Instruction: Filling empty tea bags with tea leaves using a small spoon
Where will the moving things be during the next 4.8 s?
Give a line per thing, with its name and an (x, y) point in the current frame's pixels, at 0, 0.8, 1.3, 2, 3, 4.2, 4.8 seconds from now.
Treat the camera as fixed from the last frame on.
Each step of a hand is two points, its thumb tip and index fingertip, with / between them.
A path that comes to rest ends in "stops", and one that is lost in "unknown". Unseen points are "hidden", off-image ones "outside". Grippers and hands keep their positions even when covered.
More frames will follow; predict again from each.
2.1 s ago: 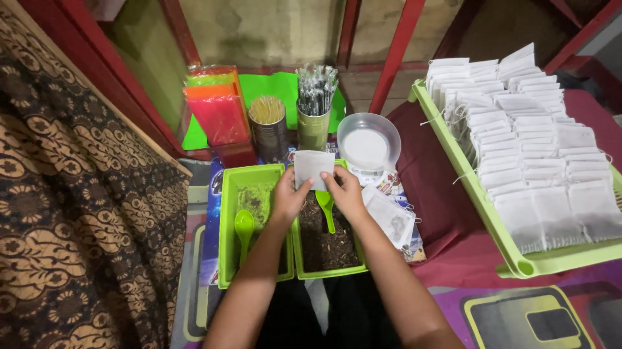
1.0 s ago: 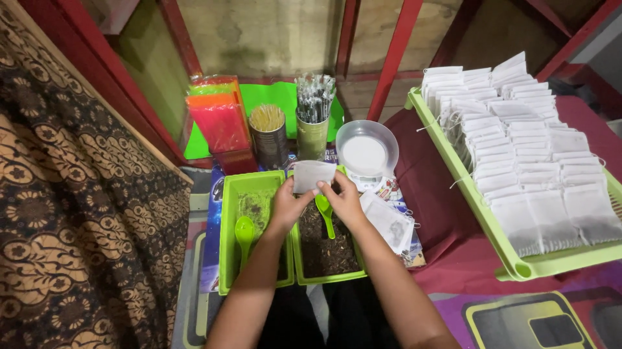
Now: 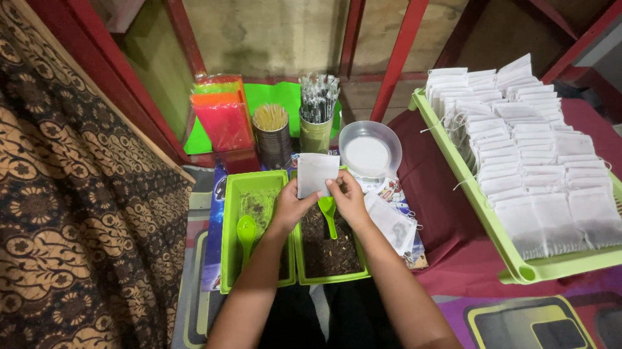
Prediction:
left hand: (323, 196)/(313, 185) (318, 192)/(314, 186) (315, 190)/(312, 184) (311, 187)/(308, 179) (314, 188)/(306, 176) (313, 189)/(300, 166) (312, 190)/(309, 182)
right hand: (329, 181)/(328, 179) (330, 179)/(332, 179) (328, 180)/(331, 182) (329, 178)/(327, 182) (317, 187)/(326, 169) (315, 185)/(319, 180) (316, 191)/(314, 183)

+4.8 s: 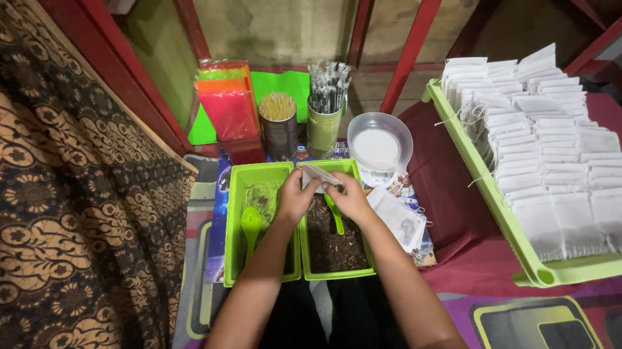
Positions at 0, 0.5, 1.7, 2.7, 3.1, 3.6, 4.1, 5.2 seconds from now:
left hand: (319, 185)/(316, 176) (321, 187)/(322, 176) (318, 184)/(312, 179) (309, 176)/(313, 174) (321, 186)/(315, 175) (315, 182)/(312, 172) (313, 181)/(309, 170) (320, 185)/(308, 166)
right hand: (323, 185)/(321, 177) (329, 187)/(319, 176) (326, 176)/(327, 177) (327, 176)/(328, 174) (329, 174)/(330, 173) (333, 171)/(332, 172) (334, 170)/(334, 172) (327, 180)/(331, 169)

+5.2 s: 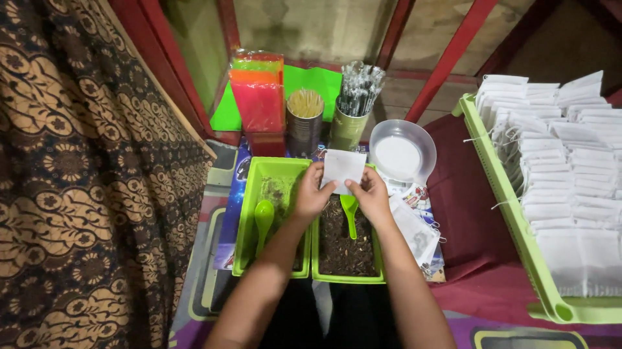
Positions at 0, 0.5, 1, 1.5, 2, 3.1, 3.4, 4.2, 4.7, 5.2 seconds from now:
white drawstring tea bag: (343, 171) (346, 173) (353, 179) (397, 156) (411, 154) stops
left hand: (339, 186)/(329, 165) (338, 186)/(332, 168) (331, 187)/(326, 163) (333, 184)/(331, 165) (331, 179)/(330, 164) (329, 173)/(330, 162) (329, 174)/(330, 163) (323, 169)/(328, 171) (330, 172)/(336, 175) (328, 172)/(336, 175)
right hand: (346, 181)/(351, 171) (350, 177)/(352, 169) (364, 176)/(371, 175) (421, 152)/(454, 140) (342, 181)/(338, 166) (341, 186)/(332, 161) (341, 187)/(332, 161) (344, 184)/(326, 170) (348, 184)/(334, 174) (348, 183)/(334, 174)

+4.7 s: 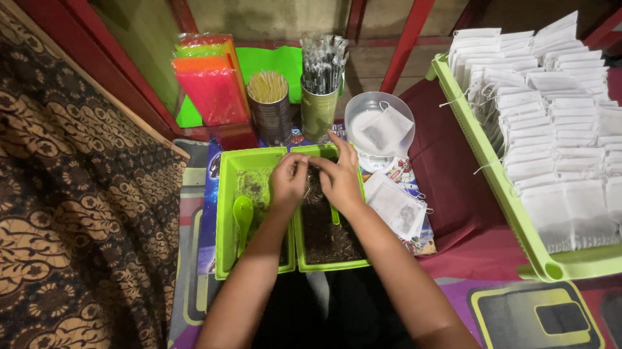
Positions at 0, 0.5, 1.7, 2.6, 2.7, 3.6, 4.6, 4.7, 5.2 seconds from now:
white drawstring tea bag: (387, 129) (387, 129) (387, 129) (383, 128) (381, 128) (323, 157) (322, 153) (321, 155) (320, 158)
left hand: (303, 159)/(310, 162) (301, 159)/(310, 161) (314, 165)/(320, 166) (314, 169)/(318, 169) (317, 170)/(318, 168) (313, 168)/(312, 164) (313, 170)/(303, 151) stops
right hand: (325, 168)/(308, 160) (325, 168)/(308, 161) (327, 162)/(330, 159) (404, 124)/(400, 120) (402, 125)/(398, 124) (334, 148)/(355, 120) (318, 163)/(321, 157) (319, 167)/(322, 163) (321, 172)/(319, 169)

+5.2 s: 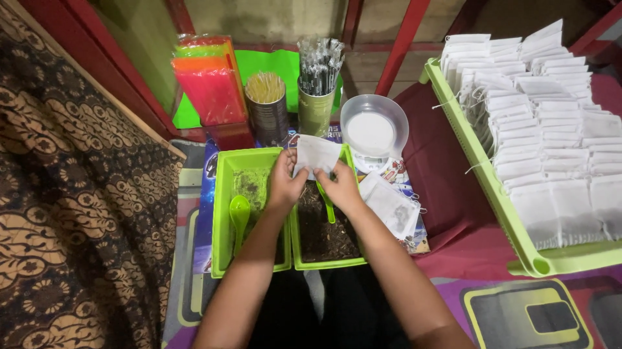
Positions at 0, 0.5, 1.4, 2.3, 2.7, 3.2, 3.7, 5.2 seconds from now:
white drawstring tea bag: (317, 157) (318, 157) (322, 156) (324, 154) (321, 153) (310, 164) (311, 164) (302, 154)
left hand: (309, 173)/(300, 155) (312, 172)/(303, 156) (317, 169)/(310, 164) (318, 169)/(304, 168) (312, 166)/(305, 164) (315, 174)/(307, 178) (310, 175)/(308, 164) (321, 171)/(307, 156)
right hand: (317, 172)/(316, 169) (317, 169)/(315, 165) (319, 165)/(316, 161) (321, 162)/(316, 163) (321, 166)/(318, 150) (318, 167)/(314, 160) (321, 166)/(316, 163) (316, 179)/(298, 161)

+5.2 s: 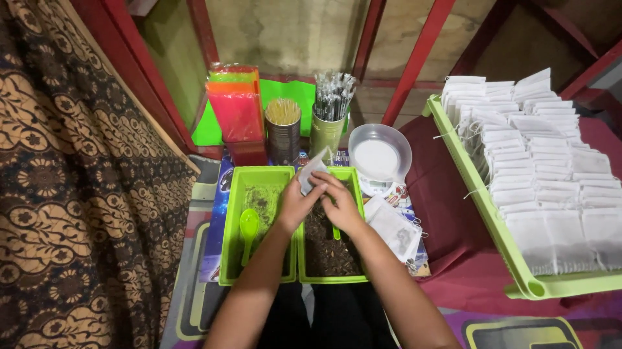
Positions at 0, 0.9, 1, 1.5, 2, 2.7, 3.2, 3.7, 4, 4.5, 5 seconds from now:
white drawstring tea bag: (313, 172) (319, 177) (319, 177) (321, 187) (319, 183) (320, 179) (331, 173) (327, 176) (324, 175) (323, 187) (323, 188)
left hand: (330, 188)/(317, 174) (319, 189)/(316, 182) (319, 189)/(316, 183) (319, 190)/(316, 175) (320, 193)/(317, 180) (320, 192)/(316, 178) (313, 182)/(297, 170) (318, 185)/(308, 170) (316, 187)/(309, 166) (317, 190)/(312, 169) (316, 191)/(312, 173)
right hand: (324, 196)/(309, 177) (321, 183)/(329, 188) (320, 187)/(325, 179) (330, 191)/(323, 184) (326, 189)/(325, 188) (323, 188)/(327, 189) (333, 180)/(336, 181) (333, 182)/(334, 184) (322, 185)/(324, 185) (324, 190)/(323, 188) (326, 194)/(327, 194)

